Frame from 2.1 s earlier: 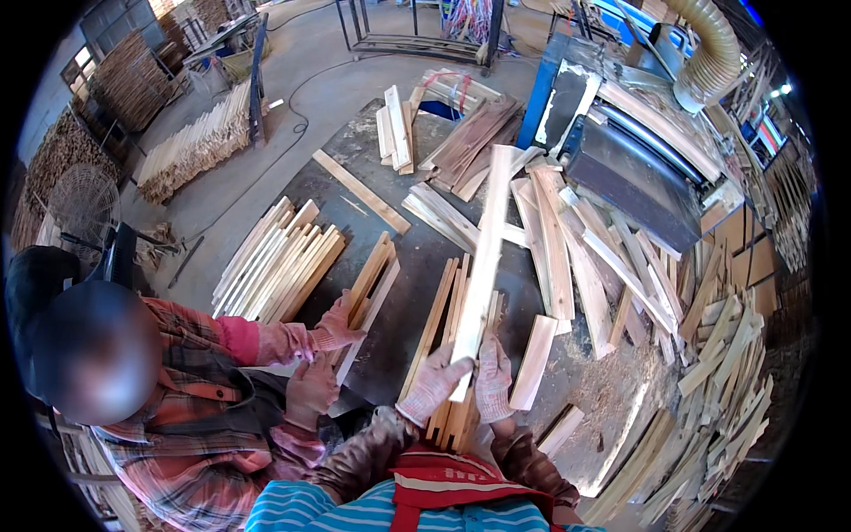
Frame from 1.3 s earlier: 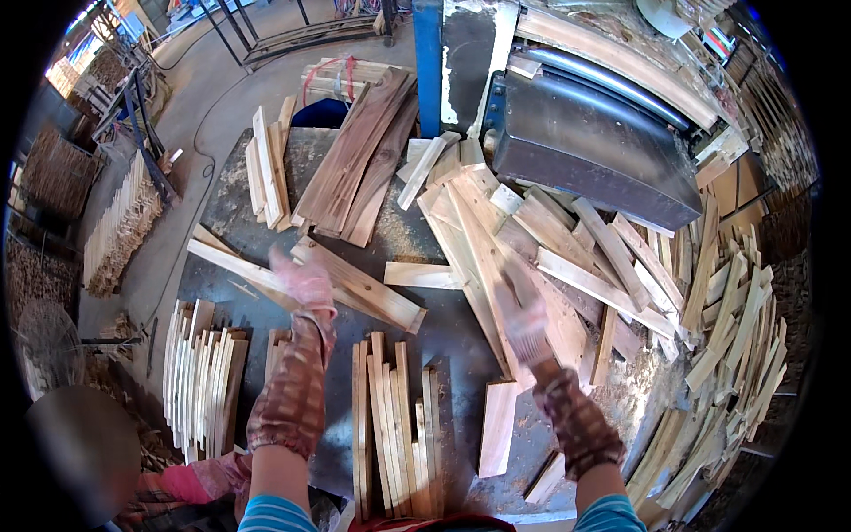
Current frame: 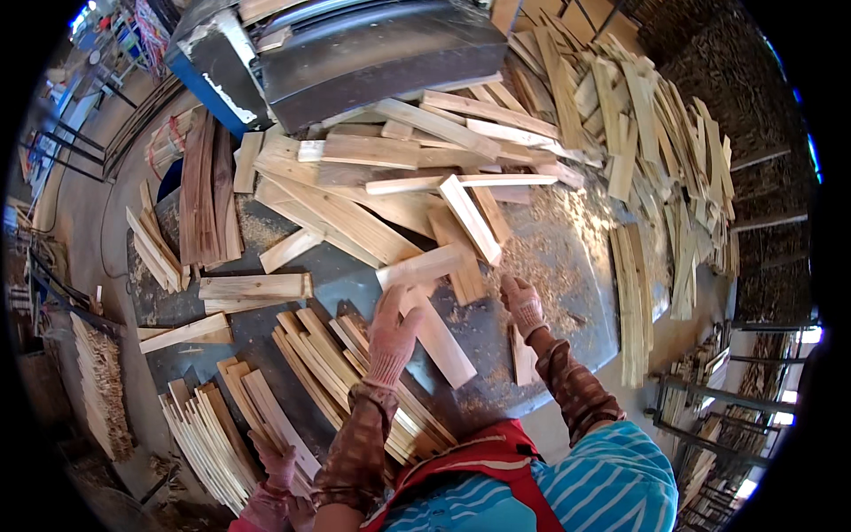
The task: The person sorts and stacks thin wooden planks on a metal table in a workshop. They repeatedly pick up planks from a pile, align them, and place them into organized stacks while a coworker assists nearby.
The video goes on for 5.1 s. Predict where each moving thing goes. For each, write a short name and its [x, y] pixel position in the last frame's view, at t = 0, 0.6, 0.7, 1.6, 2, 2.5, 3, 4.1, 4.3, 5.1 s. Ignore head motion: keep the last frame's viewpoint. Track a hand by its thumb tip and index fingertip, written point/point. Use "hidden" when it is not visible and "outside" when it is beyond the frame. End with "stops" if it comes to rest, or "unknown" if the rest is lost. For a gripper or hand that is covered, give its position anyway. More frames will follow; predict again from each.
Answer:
short pale plank: [423, 267] [421, 270] [418, 263] [483, 342] [495, 342] [499, 348] [470, 365] [163, 406] [222, 426] [211, 451]
short wide plank with a knot: [459, 255] [438, 249] [448, 257] [607, 252] [620, 245] [599, 259] [533, 295] [447, 356] [447, 357] [431, 351]
short pinkish plank: [439, 339] [439, 339] [439, 339] [439, 339] [439, 339] [439, 339] [439, 339] [439, 339] [439, 339] [394, 338]
left hand: [419, 312]/[403, 287] [422, 279]/[411, 250] [418, 279]/[400, 253] [469, 335]/[462, 334] [475, 329]/[464, 331] [478, 342]/[471, 334] [457, 360]/[447, 345] [181, 405]/[175, 401] [233, 440]/[220, 435] [265, 433]/[238, 420]
right hand: [503, 277]/[500, 282] [451, 298]/[463, 256] [469, 300]/[471, 264] [587, 310]/[637, 284] [601, 297]/[645, 279] [623, 299]/[604, 281] [542, 325]/[556, 305] [475, 392]/[470, 375] [480, 407]/[478, 389] [430, 387]/[444, 350]

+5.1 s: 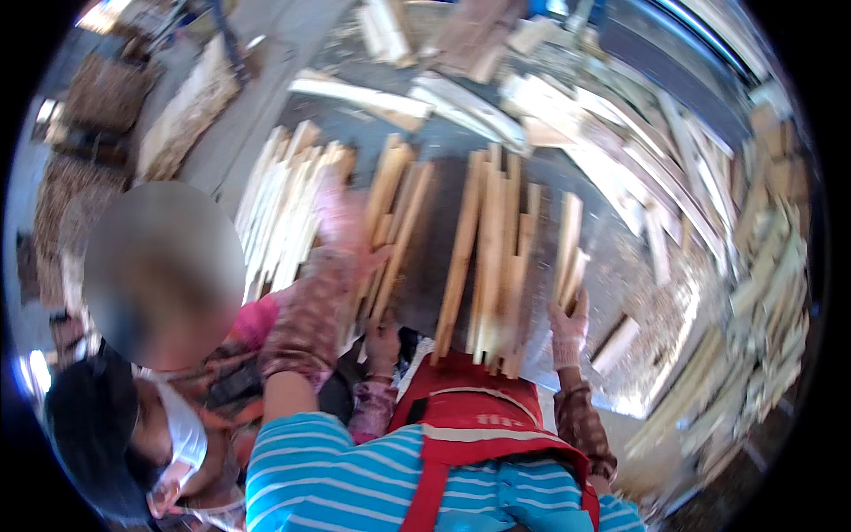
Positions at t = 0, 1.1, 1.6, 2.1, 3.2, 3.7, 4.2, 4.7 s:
short wide plank with a knot: [574, 279] [553, 319] [545, 306] [527, 295] [614, 326] [632, 324] [649, 322] [649, 322]
short pinkish plank: [568, 242] hidden hidden hidden hidden [640, 306] [548, 220] hidden
bundle of planks standing on edge: [489, 259] [489, 259] [489, 259] [491, 267] [552, 285] [558, 278] stops
left hand: [386, 223]/[359, 196] [336, 236]/[312, 206] [283, 188]/[257, 178] [483, 266]/[454, 246] [545, 292]/[537, 257] [626, 323]/[612, 296] [564, 236]/[558, 229] [510, 290]/[499, 288]
right hand: [547, 307]/[575, 289] [538, 343]/[551, 326] [533, 334]/[558, 315] [514, 320]/[529, 301] [597, 354]/[626, 341] [621, 328]/[642, 322] [642, 246]/[647, 232] [668, 201]/[682, 192]

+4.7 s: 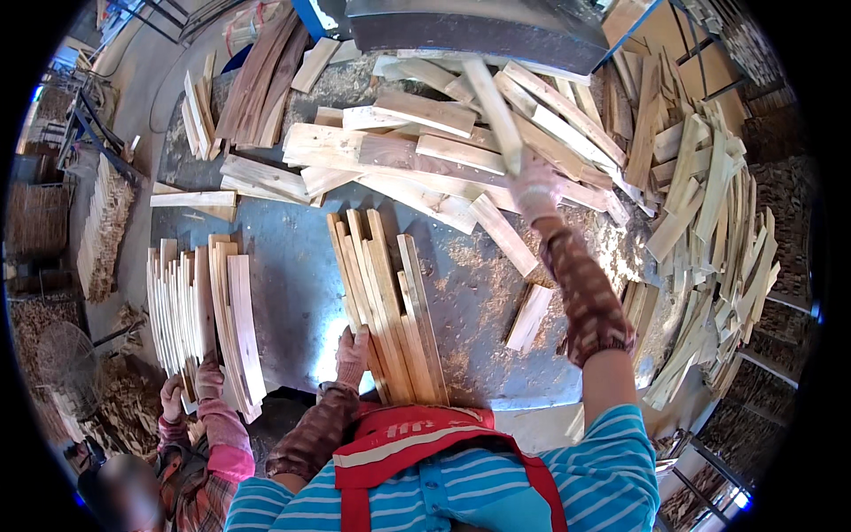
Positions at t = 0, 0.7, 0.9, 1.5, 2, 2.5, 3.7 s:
narrow greyish plank: [493, 114] [467, 297] [470, 300] [482, 315] stops
bundle of planks standing on edge: [387, 309] [387, 309] [387, 309] [384, 317] [375, 332] [403, 324] [418, 313]
thin whitish plank: [461, 154] [461, 154] [461, 154] [461, 154] [461, 154] [461, 154] [489, 156]
left hand: [361, 328]/[358, 326] [377, 326]/[363, 313] [377, 328]/[361, 313] [369, 330]/[354, 318] [348, 338]/[345, 326] [391, 343]/[375, 326] [402, 345]/[378, 333]
right hand: [508, 176]/[527, 158] [468, 353]/[480, 330] [479, 345]/[474, 333] [501, 359]/[518, 346] [428, 351]/[435, 330] [439, 366]/[445, 345] [525, 185]/[527, 179]

